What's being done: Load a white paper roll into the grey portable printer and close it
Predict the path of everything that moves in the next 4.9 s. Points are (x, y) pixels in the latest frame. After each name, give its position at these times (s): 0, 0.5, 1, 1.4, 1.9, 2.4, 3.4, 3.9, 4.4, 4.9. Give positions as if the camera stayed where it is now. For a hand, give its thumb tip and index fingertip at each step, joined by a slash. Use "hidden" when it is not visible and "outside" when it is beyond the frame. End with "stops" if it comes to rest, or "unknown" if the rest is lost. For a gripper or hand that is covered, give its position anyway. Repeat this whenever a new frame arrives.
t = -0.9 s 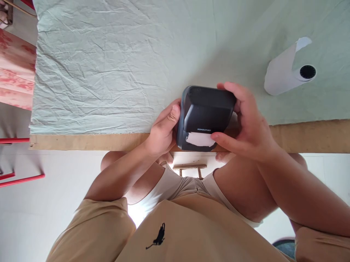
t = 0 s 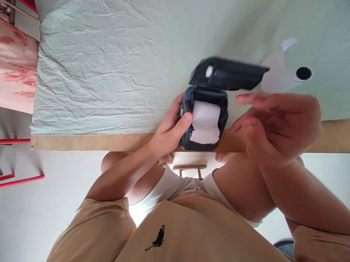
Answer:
grey portable printer: (205, 115) (209, 123) (204, 113) stops
white paper roll with small core: (206, 120) (211, 130) (293, 89) (249, 103) (244, 99) stops
white paper roll with wide black core: (288, 77) (288, 77) (288, 77) (288, 77) (288, 77) (279, 84) (280, 85) (279, 86) (249, 98) (206, 115)
left hand: (186, 113)/(198, 95) (201, 128)/(210, 105) (191, 110)/(197, 96) (192, 111)/(198, 97) (194, 112)/(197, 98) (193, 113)/(197, 99) (191, 115)/(198, 97) (191, 114)/(198, 96) (191, 117)/(198, 96) (190, 119)/(201, 97)
right hand: (239, 116)/(241, 109) (216, 122)/(210, 121) (259, 93)/(253, 90) (228, 111)/(237, 98) (261, 91)/(297, 53) (259, 99)/(269, 74) (266, 101)/(274, 68) (262, 100)/(273, 70) unknown

